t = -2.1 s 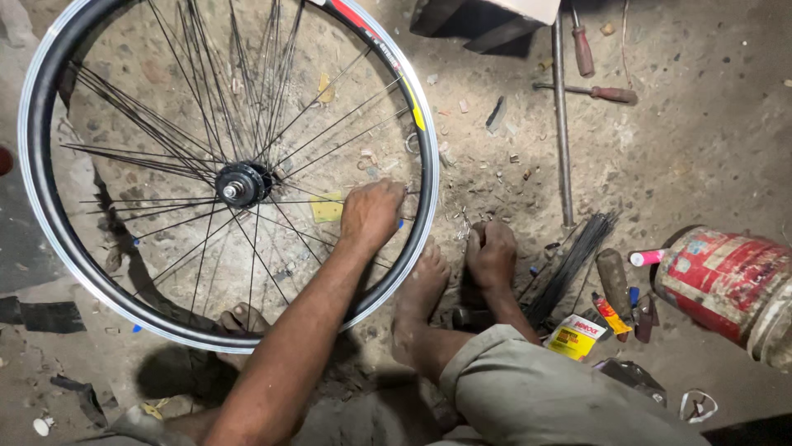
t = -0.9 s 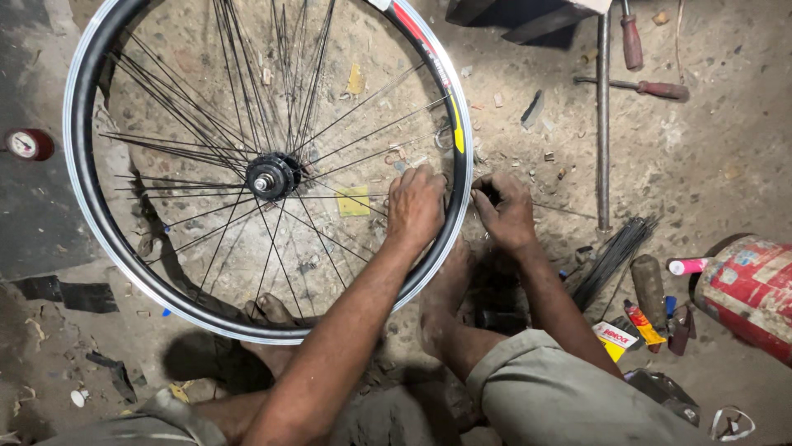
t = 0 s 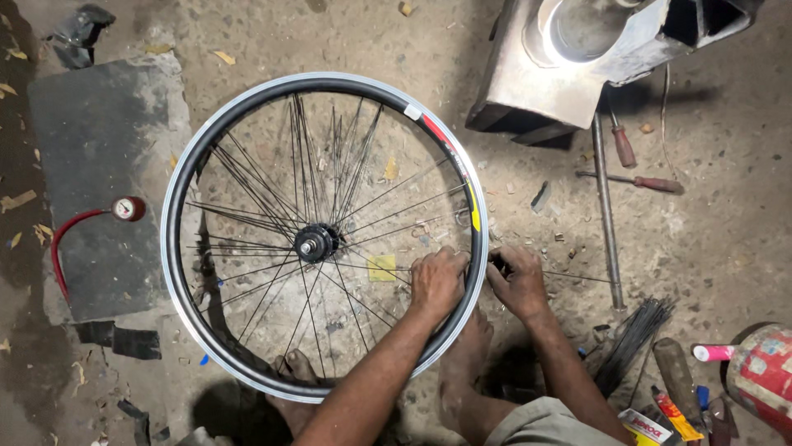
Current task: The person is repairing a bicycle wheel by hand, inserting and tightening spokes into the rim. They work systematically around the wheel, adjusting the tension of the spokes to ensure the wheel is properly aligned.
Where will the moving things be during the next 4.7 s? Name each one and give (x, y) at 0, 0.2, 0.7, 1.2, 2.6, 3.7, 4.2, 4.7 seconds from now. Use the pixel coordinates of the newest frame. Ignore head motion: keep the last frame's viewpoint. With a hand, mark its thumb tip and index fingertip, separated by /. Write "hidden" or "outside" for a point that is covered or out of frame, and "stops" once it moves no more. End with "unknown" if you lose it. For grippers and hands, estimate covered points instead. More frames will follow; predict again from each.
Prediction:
right hand: (485, 264)/(494, 257) (486, 265)/(492, 255) (490, 267)/(498, 260) (489, 264)/(497, 258) (492, 266)/(493, 267) (493, 263)/(496, 266) (495, 255)/(497, 254) (503, 257)/(507, 260)

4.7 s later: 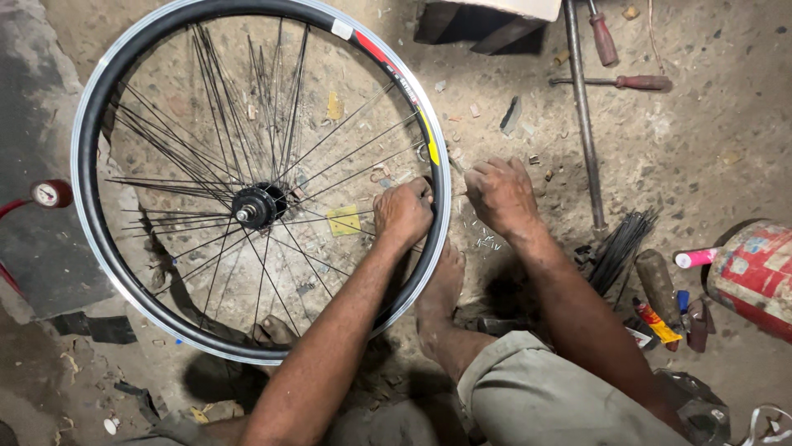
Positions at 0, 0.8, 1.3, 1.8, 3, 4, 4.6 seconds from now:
single thin black spoke: (522, 183) (510, 243) (509, 243) (481, 256) (482, 266) (491, 271) (488, 271)
left hand: (428, 197)/(428, 190) (427, 199)/(425, 195) (448, 241)/(448, 231) (440, 235)/(448, 230) (419, 218)/(425, 213) (431, 224)/(440, 224) (434, 228)/(442, 228)
right hand: (472, 184)/(476, 187) (480, 222)/(486, 218) (476, 226)/(486, 222) (444, 243)/(448, 234) (449, 249)/(453, 239) (454, 254)/(452, 249) (449, 253)/(450, 249)

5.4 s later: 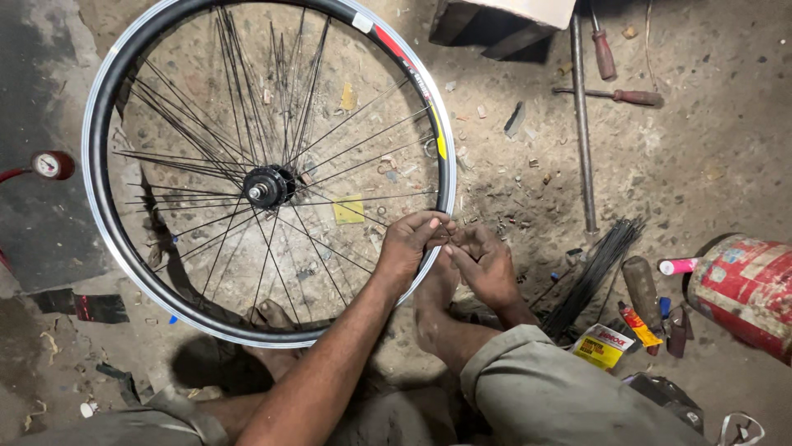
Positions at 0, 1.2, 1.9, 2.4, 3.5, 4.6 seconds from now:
single thin black spoke: (488, 264) (474, 223) (483, 259) (472, 262) (475, 231) (478, 228)
left hand: (436, 220)/(447, 219) (417, 261)/(421, 246) (373, 296)/(370, 288) (331, 217)/(344, 180) (290, 125)/(274, 126) (312, 134)/(299, 131)
right hand: (452, 246)/(454, 241) (446, 205)/(455, 203) (459, 242)/(459, 247) (454, 225)/(459, 215) (395, 237)/(396, 231) (395, 238)/(395, 227)

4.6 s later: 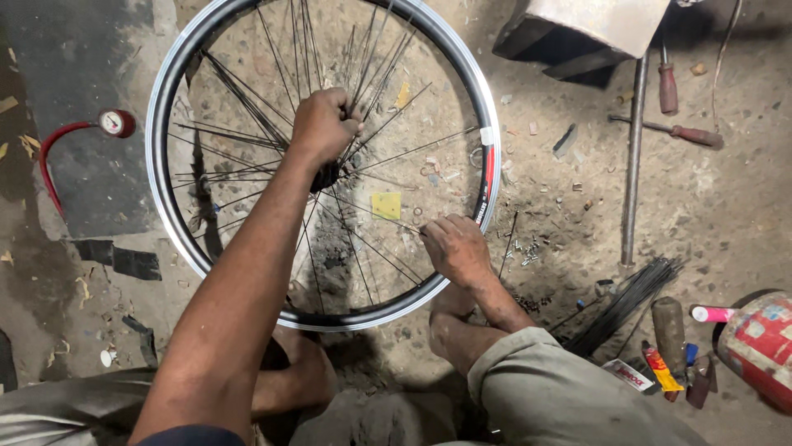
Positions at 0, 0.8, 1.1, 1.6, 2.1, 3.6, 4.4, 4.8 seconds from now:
bicycle wheel with black and silver rim: (323, 164) (315, 167) (315, 166) (323, 166) (304, 168) stops
single thin black spoke: (509, 245) (503, 245) (501, 250) (508, 250) (508, 254) (513, 240) (513, 295) (507, 290)
left hand: (363, 127)/(352, 121) (432, 233)/(435, 226) (417, 239)/(425, 228) (421, 242)/(423, 238) (423, 255)/(425, 249) (442, 247)/(445, 245) (446, 251)/(456, 245) (446, 251)/(453, 249)
right hand: (424, 241)/(426, 230) (437, 239)/(438, 228) (428, 243)/(435, 239) (436, 245)/(434, 195) (489, 232)/(498, 213) (515, 240)/(521, 239) (483, 270)/(484, 264) (480, 261)/(481, 256)

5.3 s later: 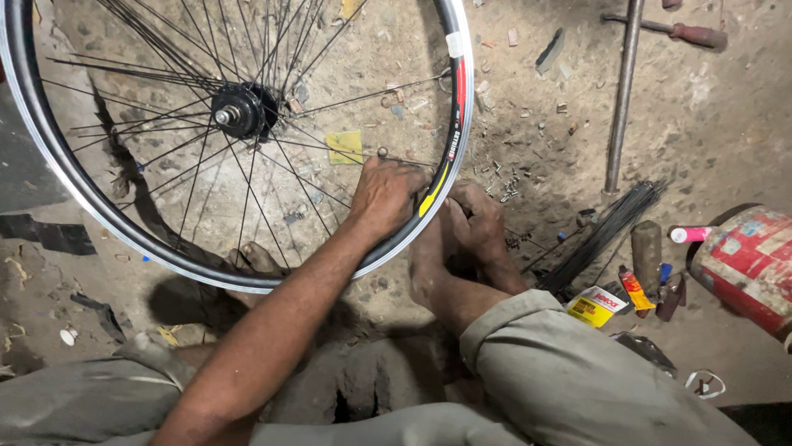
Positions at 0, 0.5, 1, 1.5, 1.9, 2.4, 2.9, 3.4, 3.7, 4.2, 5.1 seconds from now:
bicycle wheel with black and silver rim: (239, 105) (235, 104) (235, 102) (239, 103) (228, 107) (229, 106) (226, 106) stops
single thin black spoke: (481, 229) (481, 229) (479, 228) (480, 227) (484, 223) (486, 221) (488, 221) (484, 229) (487, 230) (490, 231) (498, 232)
right hand: (450, 199)/(453, 194) (450, 200)/(455, 196) (447, 199)/(452, 195) (445, 199)/(450, 193) (440, 197)/(447, 190) (440, 209)/(441, 196) (442, 209)/(441, 189) (439, 204)/(438, 189) (443, 213)/(455, 199) (446, 217)/(460, 205) (467, 213)/(469, 208)

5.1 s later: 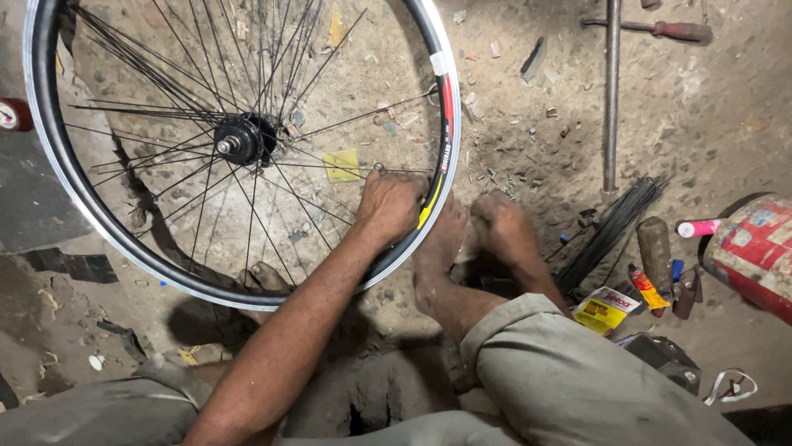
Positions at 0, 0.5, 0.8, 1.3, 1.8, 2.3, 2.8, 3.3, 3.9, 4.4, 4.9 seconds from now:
single thin black spoke: (510, 235) (509, 210) (511, 209) (502, 192) (498, 220) (498, 222) (496, 241) (496, 244) (490, 246) (531, 194) (542, 163)
left hand: (413, 200)/(423, 193) (414, 199)/(418, 198) (412, 187)/(420, 177) (456, 204)/(461, 186) (437, 181)/(445, 175) (428, 182)/(436, 178) (430, 191)/(435, 192) (428, 206)/(433, 206) (426, 214)/(433, 204) (423, 173)/(425, 172) (416, 147)/(426, 134)
right hand: (477, 218)/(479, 213) (478, 187)/(483, 175) (481, 183)/(489, 178) (467, 197)/(464, 199) (474, 193)/(482, 210) (463, 196)/(479, 202) (460, 217)/(465, 217) (458, 226)/(461, 216) (455, 227)/(454, 217) (480, 163)/(477, 151) (476, 151)/(470, 142)

